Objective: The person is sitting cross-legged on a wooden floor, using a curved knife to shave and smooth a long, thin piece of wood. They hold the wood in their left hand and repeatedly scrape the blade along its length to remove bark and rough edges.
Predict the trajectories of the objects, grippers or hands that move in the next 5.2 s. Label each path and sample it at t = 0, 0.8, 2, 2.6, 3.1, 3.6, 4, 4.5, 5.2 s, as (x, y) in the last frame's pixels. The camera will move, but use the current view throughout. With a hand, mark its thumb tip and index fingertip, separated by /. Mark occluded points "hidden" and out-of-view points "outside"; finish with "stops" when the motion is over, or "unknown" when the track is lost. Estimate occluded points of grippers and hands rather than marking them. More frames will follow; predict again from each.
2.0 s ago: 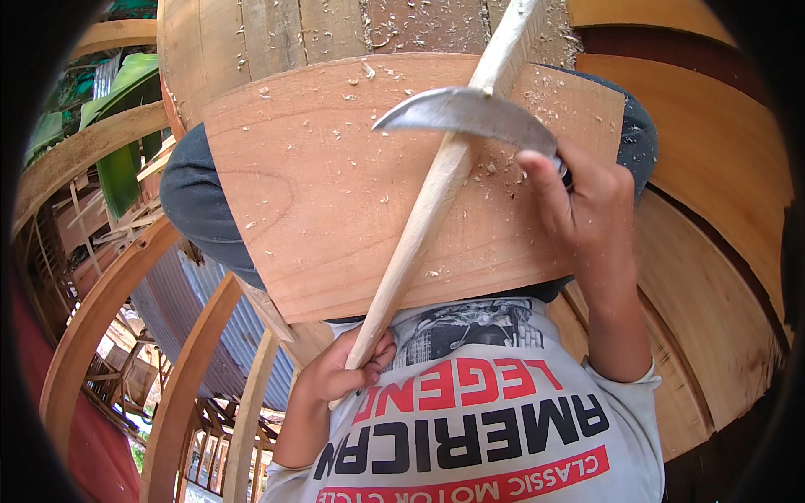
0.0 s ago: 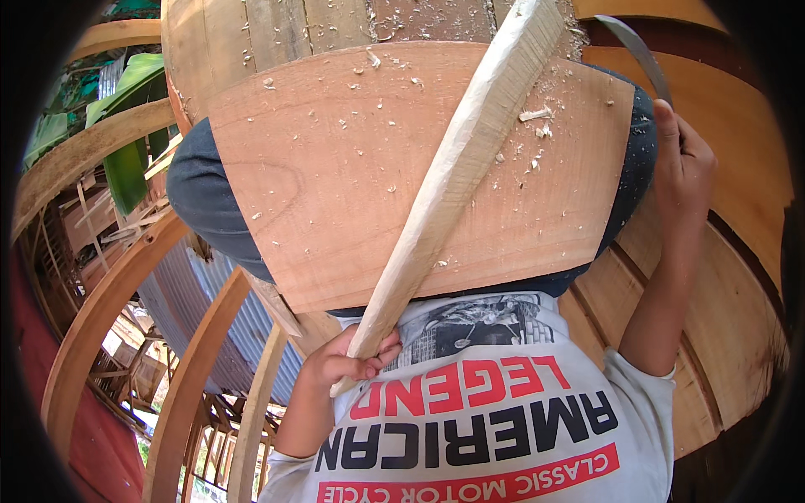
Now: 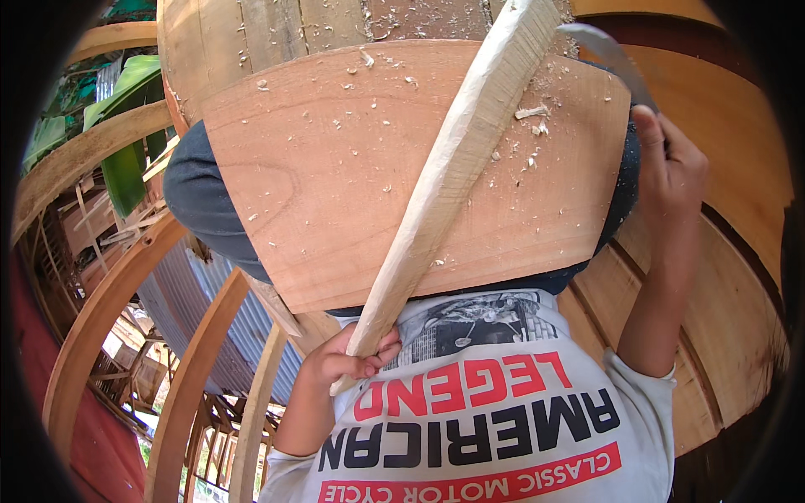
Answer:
curved knife: (625, 70) (559, 101) (521, 155) (477, 222) (499, 187) (463, 202) (547, 119) (513, 153) (555, 138)
long pale piece of wood: (450, 176) (477, 182) (471, 191) (486, 187) (491, 198) (470, 171) (458, 174) (452, 188) (472, 183)
left hand: (364, 379)/(382, 341) (384, 377)/(394, 346) (392, 374)/(394, 340) (393, 373)/(399, 339) (394, 372)/(403, 338) (394, 372)/(392, 338) (390, 367)/(398, 329) (390, 372)/(395, 336) (393, 359)/(398, 330)
right hand: (628, 107)/(639, 143) (572, 134)/(604, 158) (523, 197)/(574, 206) (498, 236)/(557, 231) (529, 197)/(569, 201) (489, 233)/(538, 232) (558, 155)/(596, 178) (526, 177)/(581, 186) (549, 180)/(603, 198)

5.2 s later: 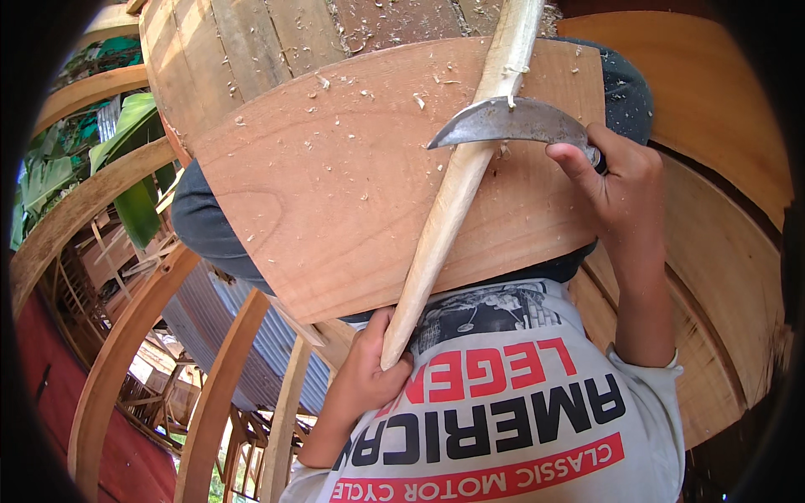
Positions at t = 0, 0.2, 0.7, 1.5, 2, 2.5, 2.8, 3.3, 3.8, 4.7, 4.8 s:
curved knife: (528, 121) (486, 175) (499, 90) (613, 18) (595, 34) (597, 45) (548, 64) hidden (631, 80) (632, 34) (622, 40)
long pale piece of wood: (463, 179) (462, 176) (448, 178) (416, 165) outside hidden hidden hidden hidden outside outside
left hand: (404, 358)/(406, 329) (405, 356)/(405, 326) (396, 354)/(399, 318) (391, 357)/(391, 329) (340, 270)/(273, 253) (455, 213)/(298, 137) (542, 262)/(360, 118) (558, 324)/(496, 232) (559, 294)/(510, 195) (534, 312)/(520, 226) (528, 309)/(517, 222)
right hand: (526, 163)/(591, 174) (513, 181)/(576, 180) (498, 152)/(562, 156) (604, 53)/(617, 92) (552, 102)/(573, 131) (552, 85)/(584, 138) (533, 66)/(584, 96) unknown

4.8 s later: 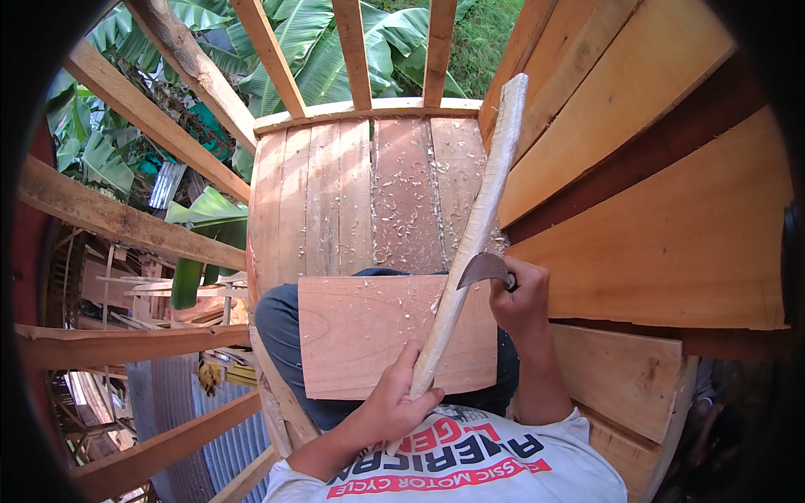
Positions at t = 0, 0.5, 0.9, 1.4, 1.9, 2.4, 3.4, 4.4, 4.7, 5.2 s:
curved knife: (488, 267) (470, 271) (424, 313) (461, 275) (463, 273) (464, 265) (451, 304) (480, 316) (487, 315) (508, 289)
long pale piece of wood: (473, 241) (456, 252) (427, 241) (452, 247) (454, 248) (449, 253) (415, 243) (356, 245) (275, 248) (340, 352)
left hand: (438, 391)/(435, 351) (423, 407)/(427, 374) (407, 403)/(408, 373) (406, 412)/(413, 379) (404, 416)/(412, 380) (402, 412)/(409, 381) (406, 347)/(418, 333) (415, 352)/(411, 329) (411, 314)/(402, 284) (431, 324)/(426, 291)
right hand: (489, 267)/(489, 271) (487, 252)/(495, 269) (451, 286)/(465, 301) (472, 261)/(481, 275) (467, 256)/(478, 273) (465, 267)/(464, 257) (451, 314)/(457, 328) (470, 333)/(469, 351) (485, 343)/(458, 347) (488, 316)/(471, 308)

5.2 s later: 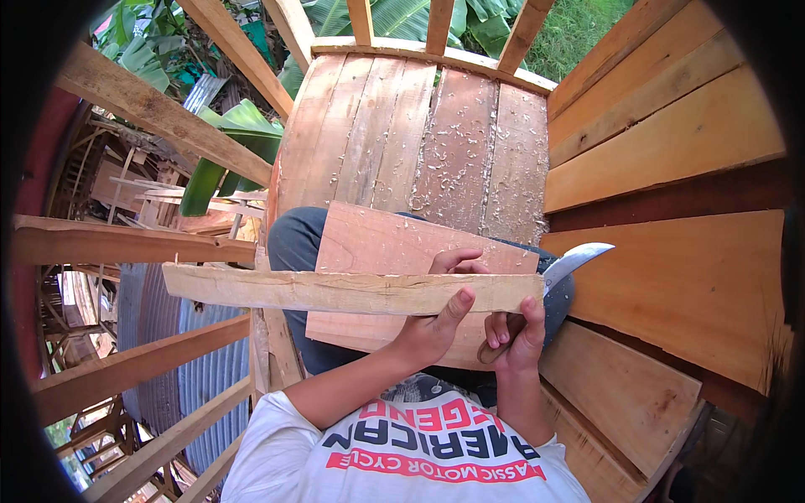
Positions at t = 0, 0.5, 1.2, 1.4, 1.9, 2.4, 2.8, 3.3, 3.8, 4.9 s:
curved knife: (555, 273) (587, 256) (416, 316) (403, 326) (401, 330) (401, 324) (412, 315) (425, 307) (438, 300) (418, 311)
long pale piece of wood: (358, 293) (428, 287) (399, 276) (396, 285) (399, 293) (400, 291) (406, 292) stops
left hand: (475, 287)/(475, 249) (357, 300)/(349, 261) (360, 356)/(334, 347) (360, 367)/(338, 358) (359, 374)/(349, 357) (354, 374)/(351, 377) (355, 373)/(354, 378) (357, 357)/(357, 376) (358, 355)/(356, 379) (366, 375)/(351, 381)
right hand: (528, 295)/(509, 282) (555, 274)/(555, 278) (426, 332)/(451, 342) (416, 341)/(444, 350) (413, 342)/(445, 346) (411, 337)/(444, 338) (421, 328)/(456, 329) (434, 318)/(472, 320) (445, 311)/(485, 318) (431, 344)/(437, 347)

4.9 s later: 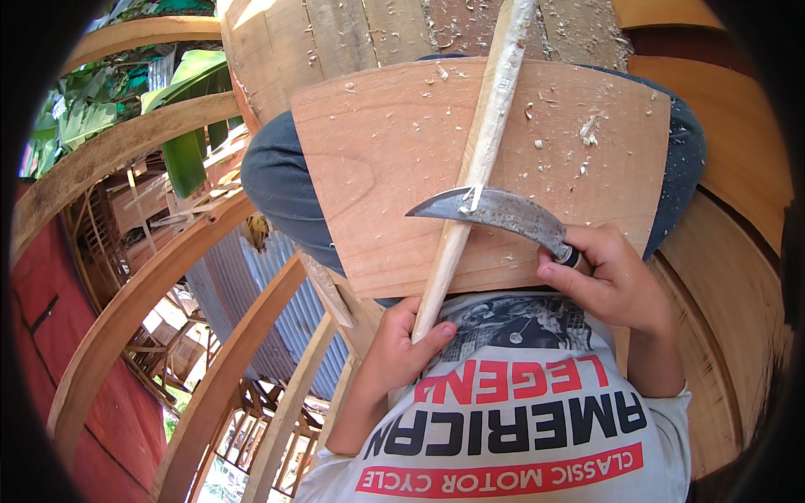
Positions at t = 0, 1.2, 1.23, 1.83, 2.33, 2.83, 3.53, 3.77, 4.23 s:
curved knife: (509, 211) (495, 246) (495, 242) (551, 115) (503, 224) (476, 262) (492, 245) (551, 165) (571, 156)
long pale piece of wood: (477, 166) (472, 170) (470, 170) (467, 177) (471, 175) (473, 182) (482, 182) (485, 192) (499, 189)
left hand: (455, 323)/(437, 326) (457, 322)/(437, 328) (457, 322)/(436, 327) (457, 321)/(441, 332) (456, 322)/(441, 330) (462, 316)/(444, 314) (464, 317)/(453, 306) (465, 315)/(447, 312) (472, 317)/(453, 306)
right hand: (542, 268)/(550, 264) (541, 279)/(545, 277) (544, 265)/(547, 266) (562, 236)/(558, 235) (544, 272)/(553, 262) (505, 280)/(552, 266) (524, 244)/(577, 242) (560, 202)/(611, 214) (596, 171)/(630, 185)

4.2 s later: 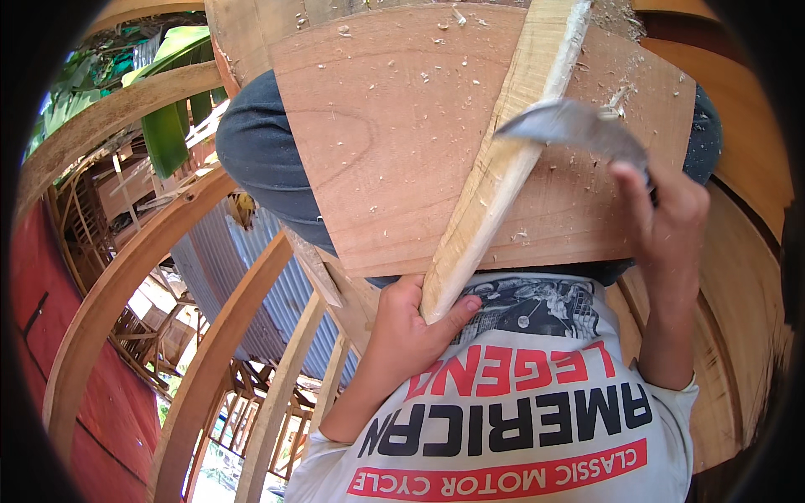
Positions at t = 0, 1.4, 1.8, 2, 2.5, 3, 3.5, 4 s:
curved knife: (589, 128) (694, 131) (571, 186) (735, 109) (576, 187) (561, 196) (738, 119) (726, 88)
long pale piece of wood: (506, 161) (533, 154) (532, 145) (542, 155) (536, 147) (534, 155) (546, 159) (540, 158)
right hand: (618, 147)/(649, 166) (671, 166)/(680, 183) (595, 189)/(647, 211) (718, 135)/(719, 182) (597, 194)/(647, 216) (573, 218)/(630, 231) (719, 150)/(727, 202) (717, 123)/(725, 178)

